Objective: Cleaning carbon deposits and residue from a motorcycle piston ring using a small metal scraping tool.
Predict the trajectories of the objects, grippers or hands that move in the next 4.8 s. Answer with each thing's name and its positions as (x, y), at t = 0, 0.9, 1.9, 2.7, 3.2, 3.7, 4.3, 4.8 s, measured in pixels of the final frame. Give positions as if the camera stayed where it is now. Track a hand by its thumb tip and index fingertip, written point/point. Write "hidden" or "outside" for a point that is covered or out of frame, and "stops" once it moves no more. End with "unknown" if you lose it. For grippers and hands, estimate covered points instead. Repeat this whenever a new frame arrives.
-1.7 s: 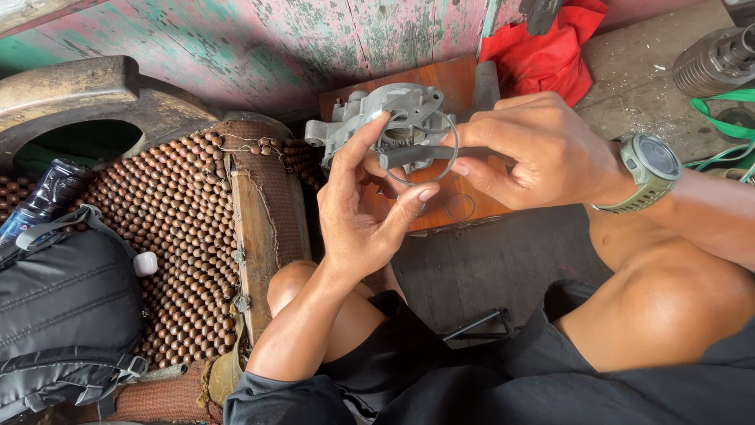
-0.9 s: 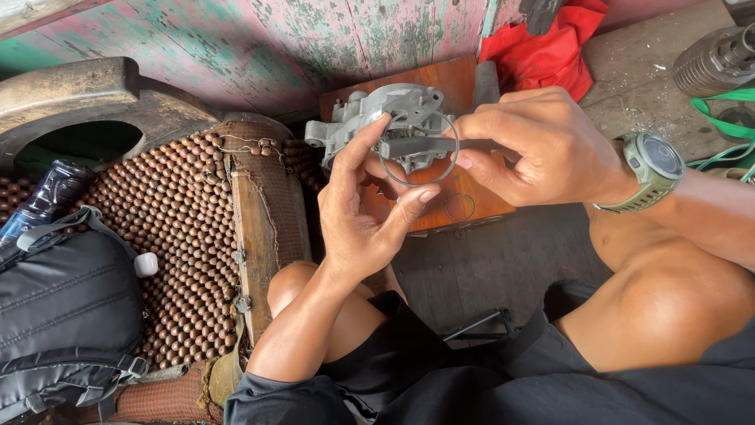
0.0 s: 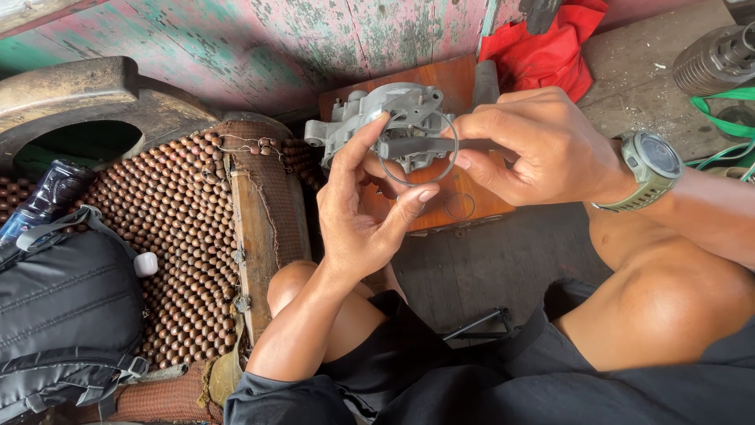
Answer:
thin metal piston ring: (419, 148) (420, 148) (421, 148) (421, 147) (423, 148) (426, 141) (437, 156) (440, 161)
flat dark metal scraping blade: (439, 145) (436, 149) (440, 145) (440, 145) (441, 140) (443, 124) (457, 145) (460, 142)
left hand: (431, 188)/(380, 120) (433, 187)/(383, 122) (435, 189)/(384, 122) (433, 187)/(383, 120) (435, 187)/(386, 123) (437, 182)/(391, 119) (450, 199)/(403, 131) (452, 202)/(407, 137)
right hand: (459, 156)/(456, 136) (459, 159)/(454, 137) (460, 155)/(455, 133) (460, 154)/(453, 133) (464, 149)/(453, 126) (476, 120)/(460, 107) (490, 140)/(482, 129) (495, 136)/(485, 127)

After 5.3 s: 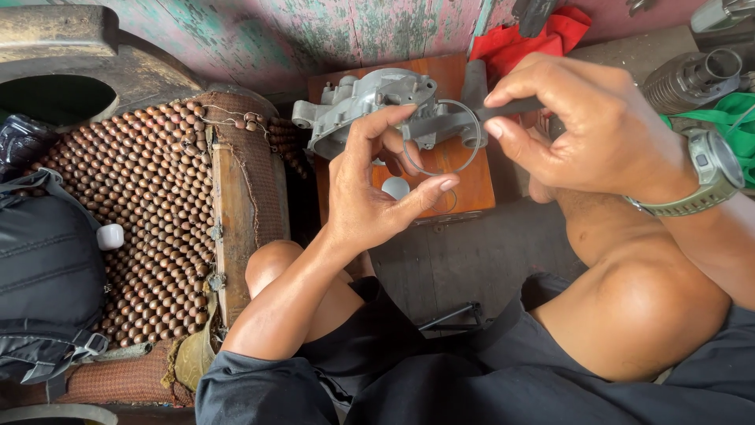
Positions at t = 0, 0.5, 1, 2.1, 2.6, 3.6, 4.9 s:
flat dark metal scraping blade: (465, 117) (460, 130) (465, 119) (467, 117) (473, 117) (475, 118) (463, 133)
left hand: (452, 179)/(411, 112) (454, 183)/(408, 116) (454, 180)/(409, 116) (425, 155)/(416, 105) (429, 156)/(427, 103) (444, 176)/(431, 105) (455, 175)/(420, 96)
right hand: (495, 119)/(497, 98) (492, 133)/(492, 116) (499, 120)/(500, 105) (494, 121)/(498, 108) (497, 122)/(502, 106) (499, 120)/(499, 106) (490, 138)/(490, 119)

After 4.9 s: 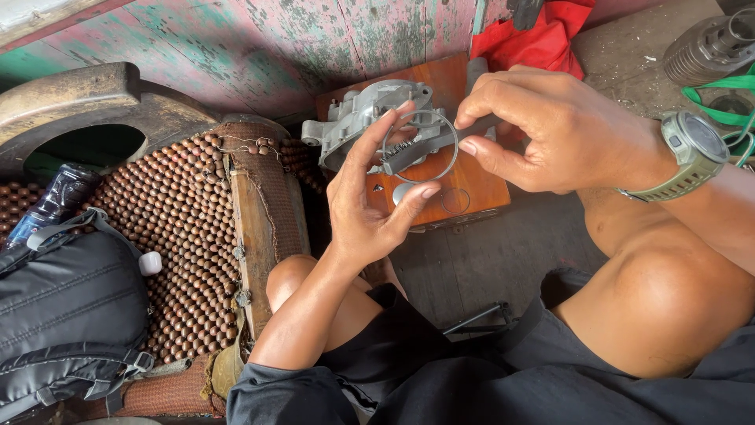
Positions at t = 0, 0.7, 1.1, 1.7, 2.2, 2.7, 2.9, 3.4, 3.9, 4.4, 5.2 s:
thin metal piston ring: (420, 146) (414, 156) (416, 158) (411, 173) (412, 177) (415, 181) (411, 182) (414, 186) (409, 185) (377, 162) (364, 153)
flat dark metal scraping blade: (441, 142) (437, 153) (436, 155) (431, 169) (430, 168) (431, 172) (431, 177) (433, 181) (433, 178) (447, 136) (443, 142)
left hand: (434, 184)/(390, 114) (430, 191)/(392, 112) (430, 193)/(397, 110) (436, 203)/(402, 139) (439, 215)/(409, 139) (446, 216)/(417, 145) (443, 215)/(415, 148) (447, 220)/(416, 153) (444, 228)/(412, 147) (404, 198)/(369, 120) (320, 155)/(356, 116)
right hand: (468, 143)/(465, 126) (463, 156)/(465, 143) (463, 159)/(463, 147) (457, 168)/(455, 156) (459, 170)/(458, 151) (457, 172)/(457, 153) (457, 177)/(456, 159) (457, 179)/(457, 164) (460, 174)/(459, 159) (477, 132)/(478, 120) (470, 135)/(465, 126)

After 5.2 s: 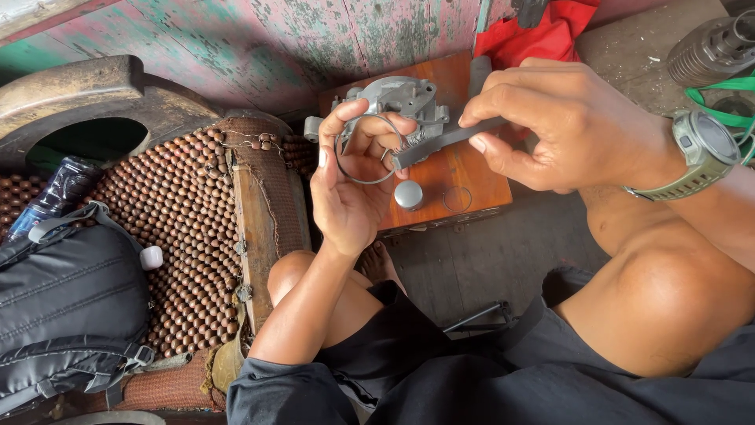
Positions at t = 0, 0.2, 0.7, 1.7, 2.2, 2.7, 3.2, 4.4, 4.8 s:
thin metal piston ring: (370, 149) (376, 148) (394, 144) (394, 151) (394, 151) (391, 149) (393, 148) stops
left hand: (326, 149)/(363, 112) (337, 150)/(369, 102) (366, 158)/(360, 77) (378, 182)/(398, 105) (374, 184)/(399, 106) (364, 179)/(390, 101) (367, 176)/(392, 103) (369, 169)/(396, 105) (370, 171)/(397, 107)
right hand: (477, 132)/(472, 123) (479, 129)/(475, 118) (483, 123)/(479, 113) (472, 140)/(461, 130) (473, 138)/(465, 125) (477, 128)/(461, 120) (469, 150)/(458, 139) (469, 145)/(461, 134) (469, 143)/(461, 131)

